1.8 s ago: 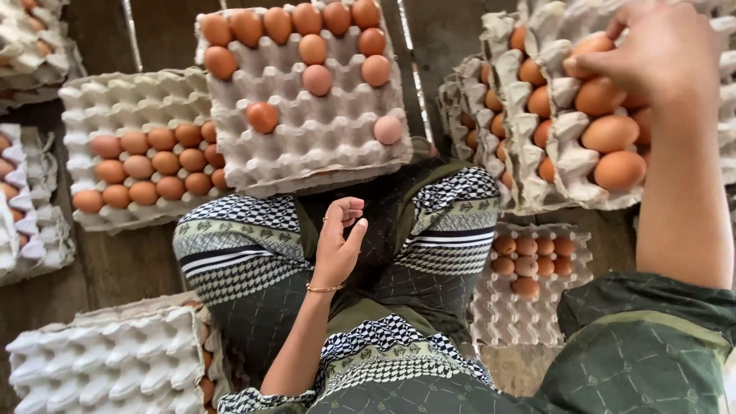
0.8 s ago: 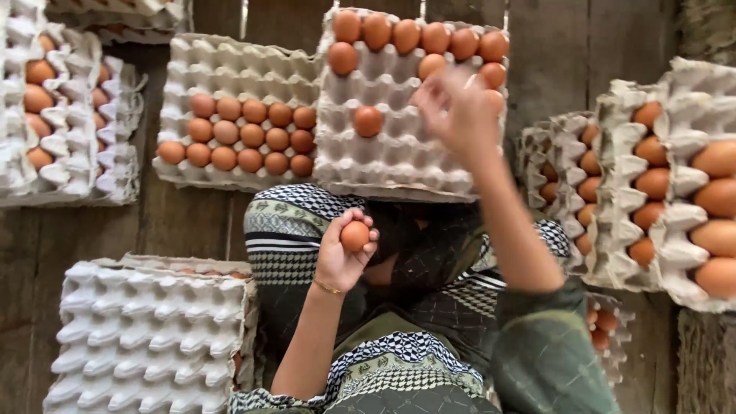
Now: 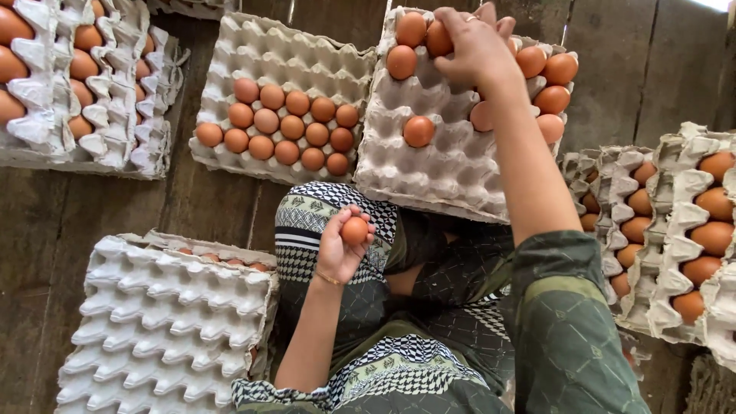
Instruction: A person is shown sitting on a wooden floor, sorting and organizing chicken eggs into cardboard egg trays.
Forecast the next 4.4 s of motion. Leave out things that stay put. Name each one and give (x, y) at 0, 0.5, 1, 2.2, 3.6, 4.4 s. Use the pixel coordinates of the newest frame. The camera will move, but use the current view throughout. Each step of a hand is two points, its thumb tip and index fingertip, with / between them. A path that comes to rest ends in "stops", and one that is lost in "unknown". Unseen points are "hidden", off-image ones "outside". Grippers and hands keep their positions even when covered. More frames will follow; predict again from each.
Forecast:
small brown egg: (355, 231) (342, 226) (334, 226) (356, 228) stops
smudged brown egg: (439, 37) (533, 129) outside outside stops
brown egg: (497, 51) (497, 51) (497, 51) (497, 51) outside outside
left hand: (348, 212)/(355, 210) (334, 205)/(346, 202) (329, 210)/(338, 204) (343, 210)/(356, 202) stops
right hand: (448, 58)/(438, 16) (519, 156)/(536, 98) outside (528, 87)/(548, 45) outside (572, 75)/(595, 58)

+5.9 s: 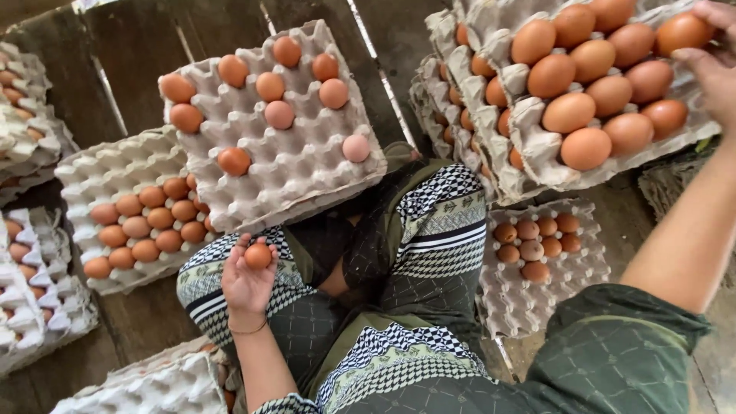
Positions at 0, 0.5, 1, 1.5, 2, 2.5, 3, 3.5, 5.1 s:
brown egg: (684, 34) hidden hidden hidden hidden hidden (661, 44) stops
light brown egg: (333, 93) (333, 93) (337, 92) (369, 116) (382, 158) (393, 193) (522, 183) (683, 169) hidden
pale pink egg: (357, 147) (357, 147) (357, 147) (357, 147) (356, 147) (369, 167) (524, 218) (694, 120) hidden
right hand: (681, 55)/(702, 10) (592, 66)/(599, 55) (334, 107)/(355, 75) (380, 139)/(371, 95) (367, 141)/(376, 135) (375, 182)/(373, 149) (538, 248)/(537, 193) (685, 133)/(717, 107) unknown

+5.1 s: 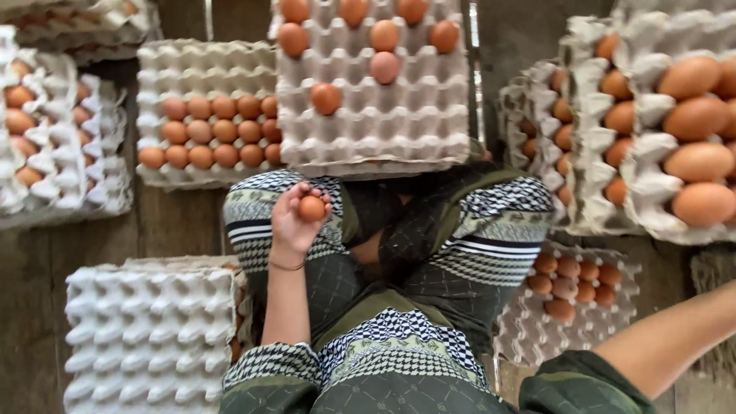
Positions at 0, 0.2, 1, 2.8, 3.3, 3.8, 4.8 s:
small brown egg: (312, 208) (319, 199) (311, 168) (369, 234) (396, 211) (398, 211) (182, 141)
dark brown egg: (325, 98) (325, 98) (319, 128) hidden hidden hidden hidden
pinkish brown egg: (384, 67) (384, 67) (429, 113) hidden hidden (708, 125) (317, 171)
left hand: (293, 187)/(306, 185) (313, 170)/(320, 175) (303, 124)/(322, 104) (372, 208)/(374, 206) (386, 204)/(401, 186) (384, 211)/(399, 190) (187, 147)/(167, 133)

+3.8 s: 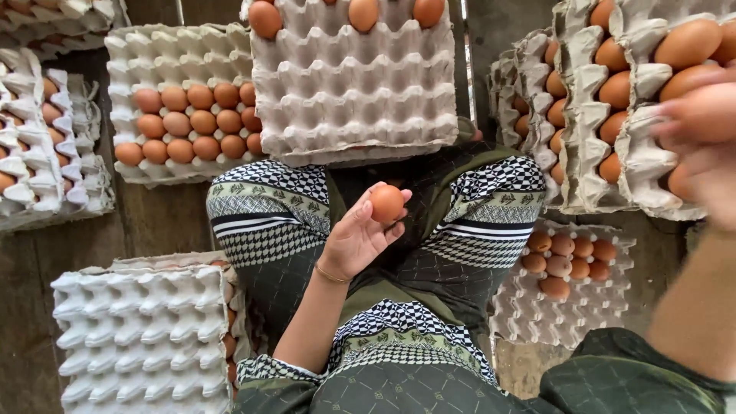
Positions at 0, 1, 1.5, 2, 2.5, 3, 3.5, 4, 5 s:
small brown egg: (385, 204) (159, 133) (175, 136) (173, 137) (173, 136) (168, 137) stops
pinkish brown egg: (701, 113) (301, 164) (187, 124) (165, 113) (184, 107) (230, 75) (225, 83) stops
brown egg: (265, 18) (265, 18) (265, 18) (265, 18) (265, 18) (265, 18) (277, 22) (252, 50) (256, 96)
brown egg: outside outside outside outside outside outside outside outside (257, 55)
tan egg: (363, 13) (363, 13) (363, 13) (363, 13) (363, 13) (363, 13) (363, 13) (363, 13) (364, 63)
left hand: (369, 206)/(386, 183) (165, 139)/(142, 124) (178, 144)/(150, 127) (172, 142)/(147, 127) (163, 140)/(150, 128) (187, 114)/(166, 93) (309, 37)/(272, 11) (259, 51)/(248, 28) (245, 58)/(263, 45)
right hand: (659, 122)/(668, 120) (290, 153)/(279, 146) (166, 134)/(164, 105) (165, 118)/(133, 107) (169, 104)/(161, 92) (228, 83)/(210, 70) (252, 211)/(243, 180) (263, 207)/(251, 194) (365, 42)/(364, 44)

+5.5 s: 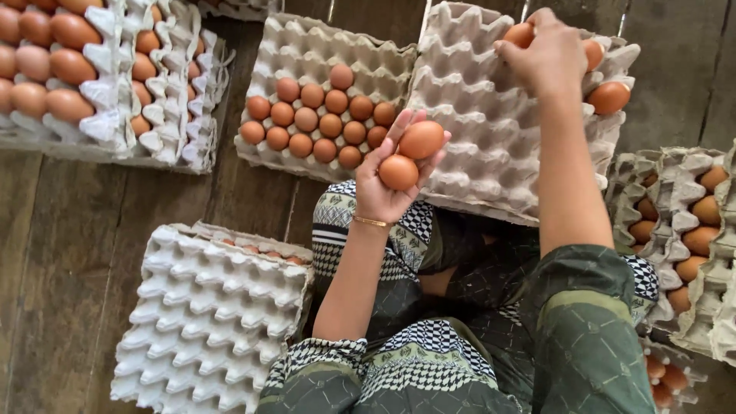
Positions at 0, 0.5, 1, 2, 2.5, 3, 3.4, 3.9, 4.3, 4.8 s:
brown egg: (398, 173) (284, 287) (248, 328) (189, 393) (222, 374) (223, 373) (220, 375) (223, 371) stops
brown egg: (421, 140) (275, 253) (202, 361) stops
tan egg: (476, 111) (434, 103) (361, 186) (235, 330) (253, 311) (258, 201) (342, 77) (365, 82) stops
brown egg: (520, 37) (399, 70) (209, 252) (207, 334) stops
brown egg: (608, 98) (608, 98) (608, 98) (608, 98) (608, 98) (608, 98) (608, 98) (608, 98) (621, 90) (666, 92)
left hand: (389, 142)/(410, 112) (249, 251)/(286, 230) (220, 357)/(195, 349) (160, 392)/(167, 371) (243, 376)/(211, 370) (238, 381)/(219, 365) (227, 393)/(218, 366) (242, 356)/(209, 342) (365, 289)/(346, 256) (373, 275)/(355, 241)
right hand: (503, 46)/(531, 28) (414, 93)/(405, 47) (221, 269)/(200, 244) (209, 322)/(200, 320) (264, 325)/(240, 292) (259, 215)/(262, 193) (349, 78)/(342, 65) (355, 96)/(352, 76) (600, 87)/(638, 85) (665, 101)/(675, 66)

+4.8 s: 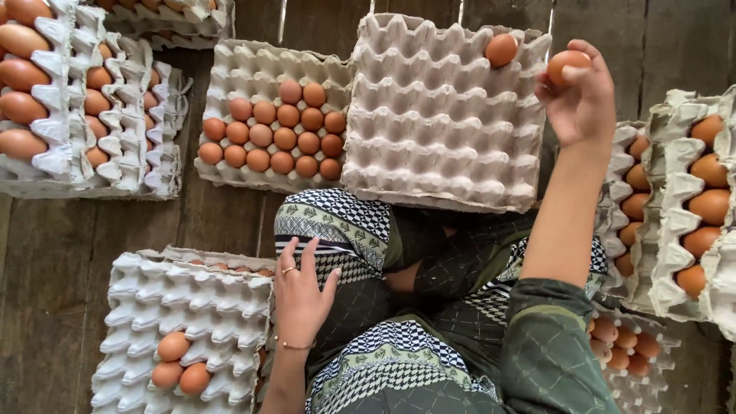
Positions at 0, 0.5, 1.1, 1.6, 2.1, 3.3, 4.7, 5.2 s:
brown egg: (568, 68) (469, 136) (362, 210) (301, 119) (252, 94) (262, 96) (279, 95) hidden
brown egg: (500, 49) (515, 53) (326, 216) (283, 192) (281, 183) (278, 171) hidden (256, 90)
left hand: (335, 272)/(315, 240) (358, 264)/(327, 227) (347, 218)/(324, 192) (256, 170)/(264, 176) (260, 170)/(258, 166) (262, 170)/(257, 159) (265, 101)/(269, 77) (296, 92)/(285, 67)
right hand: (571, 76)/(575, 45) (506, 62)/(525, 47) (329, 203)/(322, 196) (295, 108)/(293, 97) (261, 103)/(256, 98) (263, 94)/(256, 84) (516, 196)/(513, 186) (528, 181)/(553, 168)

